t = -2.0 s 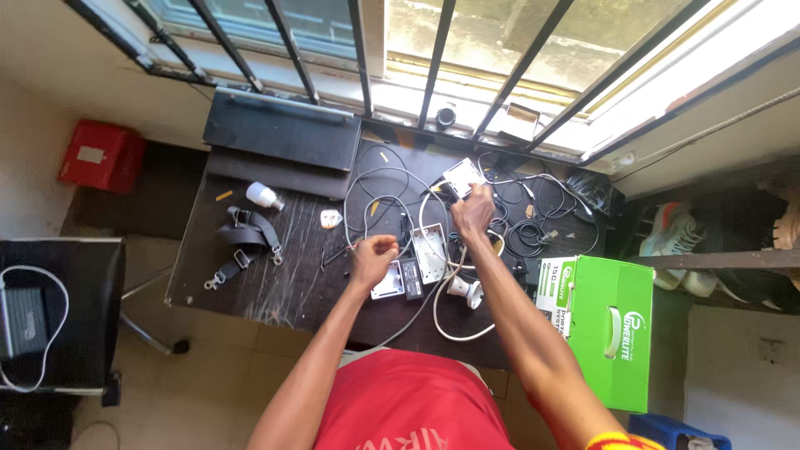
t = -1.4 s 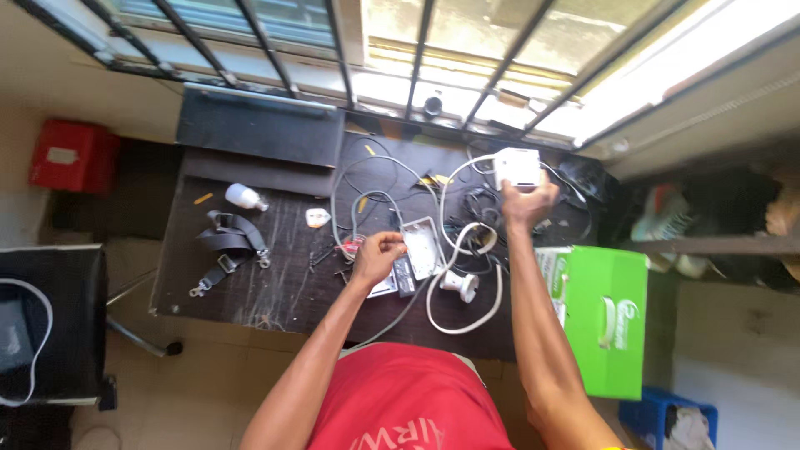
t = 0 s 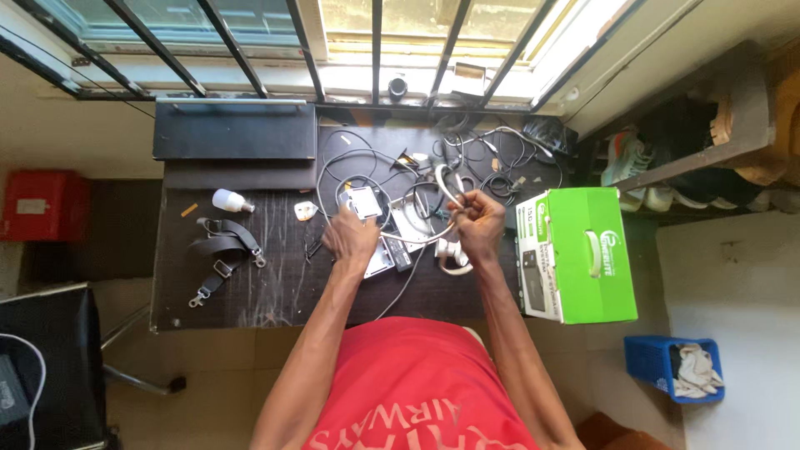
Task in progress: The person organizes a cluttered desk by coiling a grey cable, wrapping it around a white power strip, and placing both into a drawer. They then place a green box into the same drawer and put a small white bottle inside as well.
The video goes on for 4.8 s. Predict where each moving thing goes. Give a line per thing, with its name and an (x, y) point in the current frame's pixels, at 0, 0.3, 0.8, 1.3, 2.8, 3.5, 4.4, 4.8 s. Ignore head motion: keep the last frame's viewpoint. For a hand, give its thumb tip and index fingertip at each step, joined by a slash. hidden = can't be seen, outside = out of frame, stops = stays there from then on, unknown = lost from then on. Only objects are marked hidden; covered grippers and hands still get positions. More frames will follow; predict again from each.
black power adapter with cable: (444, 202) (405, 223) (418, 226) (411, 227) (467, 169) (452, 175) stops
left hand: (375, 216)/(355, 213) (384, 189)/(403, 202) (400, 220)/(406, 213) (388, 211)/(393, 207) (346, 236)/(357, 235) (360, 236)/(357, 229) (364, 246)/(364, 244) (345, 255)/(351, 244)
right hand: (456, 207)/(453, 203) (416, 226)/(411, 222) (444, 204)/(442, 214) (423, 216)/(426, 213) (490, 168)/(484, 157) (405, 243)/(407, 229) (434, 180)/(430, 177) (377, 236)/(374, 234)

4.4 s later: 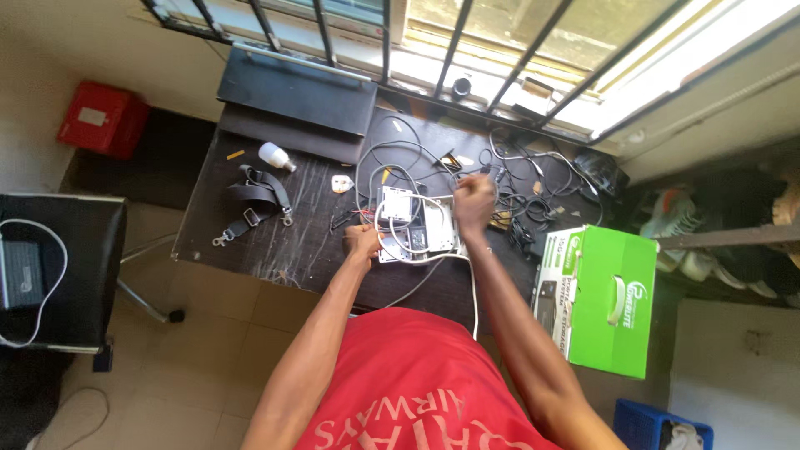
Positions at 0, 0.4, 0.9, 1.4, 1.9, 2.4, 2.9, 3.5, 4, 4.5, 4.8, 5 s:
white socket box with white cord: (396, 204) (391, 201) (395, 204) (407, 287) (434, 323) (431, 373) (405, 345) (382, 240) (378, 219) (382, 239) (400, 282) (399, 285)
left hand: (380, 233)/(381, 231) (360, 236)/(369, 227) (386, 218)/(390, 216) (409, 303)/(424, 276) (447, 351)/(451, 318) (418, 348)/(426, 329) (373, 305)/(412, 300) (363, 195)/(396, 207) (353, 190)/(376, 198) (364, 222)/(384, 224) (399, 265)/(399, 272) (402, 275)/(393, 275)
right hand: (465, 187)/(462, 182) (396, 226)/(393, 224) (411, 232)/(407, 224) (441, 278)/(442, 267) (484, 311)/(483, 317) (476, 424)/(459, 429) (427, 410)/(408, 415) (375, 310)/(371, 329) (375, 286)/(371, 307) (462, 263)/(466, 280) (451, 235)/(462, 251) (438, 219)/(451, 238)

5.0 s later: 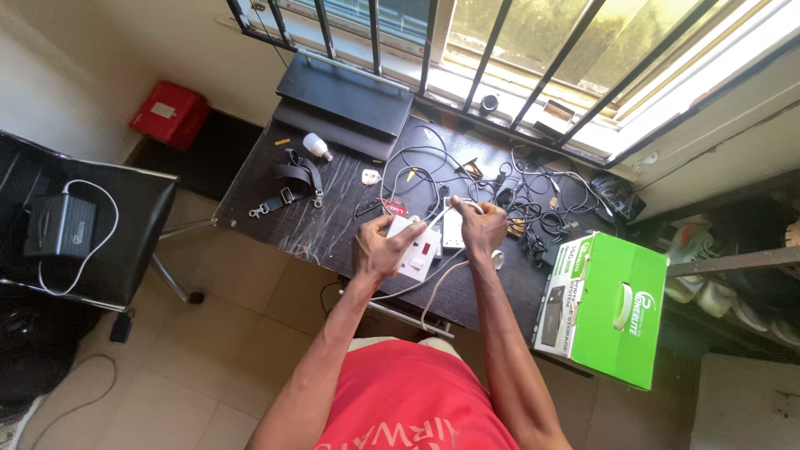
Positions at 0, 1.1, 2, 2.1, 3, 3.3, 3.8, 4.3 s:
white socket box with white cord: (414, 249) (411, 205) (391, 193) (401, 202) (436, 254) (414, 229) (399, 210) (412, 215)
left hand: (418, 228)/(410, 234) (405, 179)/(407, 195) (376, 176)/(388, 179) (386, 183)/(401, 187) (442, 245)/(428, 231) (416, 212)/(402, 203) (394, 192)/(398, 189) (401, 187)/(406, 201)
right hand: (456, 198)/(466, 218) (417, 228)/(409, 246) (424, 247)/(425, 268) (424, 247)/(428, 265) (452, 219)/(462, 222) (436, 223)/(427, 222) (423, 220)/(409, 229) (408, 242)/(399, 245)

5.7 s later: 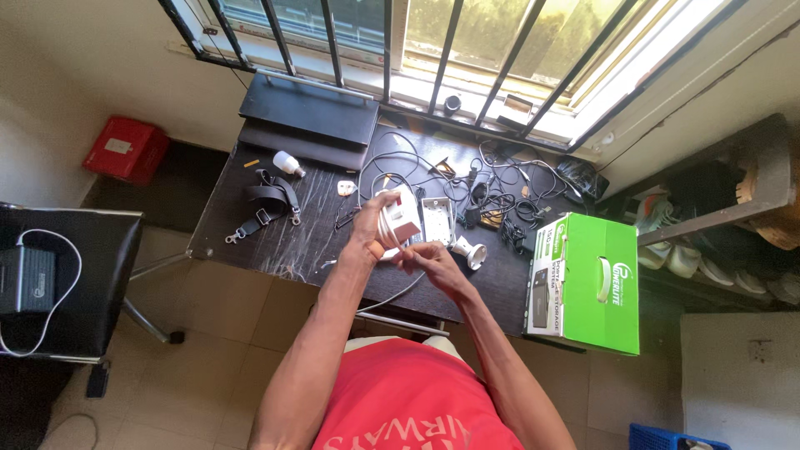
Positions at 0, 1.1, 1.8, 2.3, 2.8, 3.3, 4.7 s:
white socket box with white cord: (399, 216) (426, 257) (423, 262) (424, 252) (400, 237) (392, 233) (398, 219)
left hand: (396, 195)/(402, 195) (434, 256)/(424, 232) (432, 260)/(429, 256) (432, 255)/(424, 240) (411, 222)/(405, 228) (399, 205)/(403, 210) (393, 208)/(402, 204)
right hand: (408, 253)/(399, 261) (440, 236)/(429, 230) (444, 220)/(445, 203) (441, 215)/(442, 211) (415, 224)/(414, 214) (399, 237)/(397, 218) (423, 243)/(415, 240)

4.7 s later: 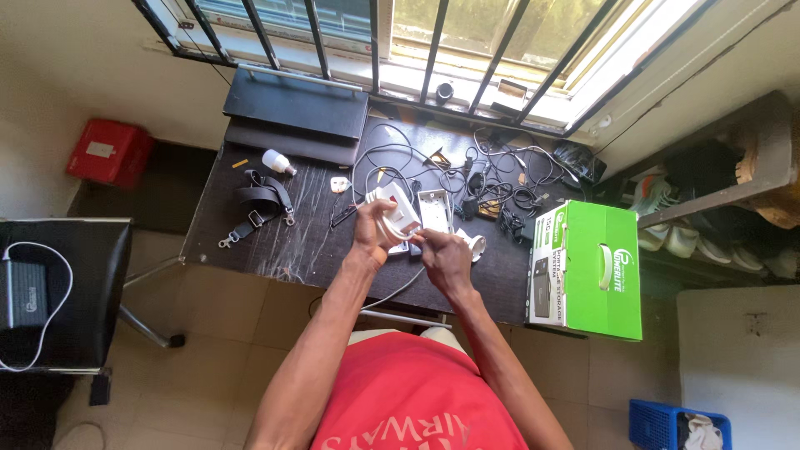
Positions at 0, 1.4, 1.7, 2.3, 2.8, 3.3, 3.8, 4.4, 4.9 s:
white socket box with white cord: (395, 214) (398, 230) (420, 241) (411, 236) (411, 234) (406, 227) (397, 219) (394, 217) (378, 215)
left hand: (389, 203)/(399, 197) (397, 225)/(401, 216) (418, 239)/(426, 227) (418, 225)/(429, 222) (428, 262)/(416, 210) (419, 251)/(399, 196) (415, 242)/(388, 184) (413, 243)/(394, 187) (398, 231)/(391, 204)
right hand: (422, 236)/(414, 234) (431, 244)/(432, 230) (436, 237)/(431, 228) (427, 232)/(428, 228) (432, 225)/(434, 217) (435, 224)/(435, 231) (418, 235)/(420, 242) (418, 227)/(423, 229) (412, 245)/(411, 226)

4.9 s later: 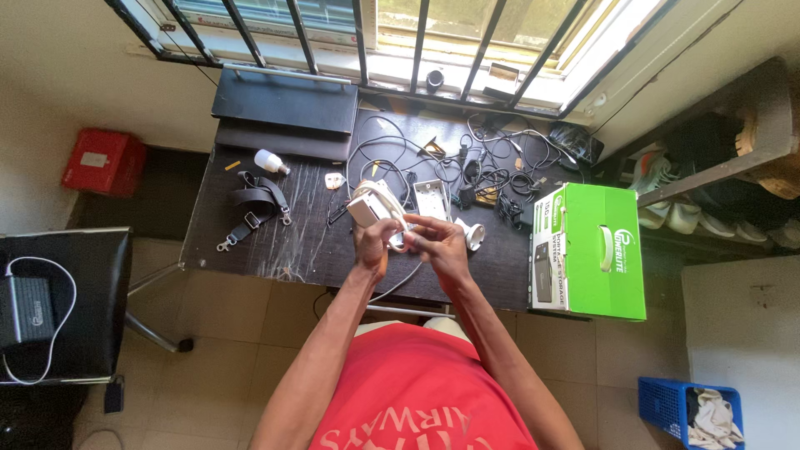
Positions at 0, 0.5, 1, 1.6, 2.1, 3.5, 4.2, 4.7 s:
white socket box with white cord: (372, 209) (372, 208) (376, 207) (382, 213) (383, 213) (412, 241) (405, 225) (396, 222)
left hand: (393, 224)/(385, 196) (387, 209)/(379, 194) (396, 212)/(371, 186) (371, 202)/(389, 200) (385, 208)/(397, 207) (409, 246)/(432, 232) (385, 205)/(419, 210) (370, 199)/(408, 205)
right hand: (408, 237)/(407, 217) (399, 236)/(397, 219) (406, 234)/(400, 232) (409, 224)/(411, 224) (409, 219)/(411, 230) (429, 202)/(430, 213) (413, 237)/(420, 193) (404, 242)/(415, 188)

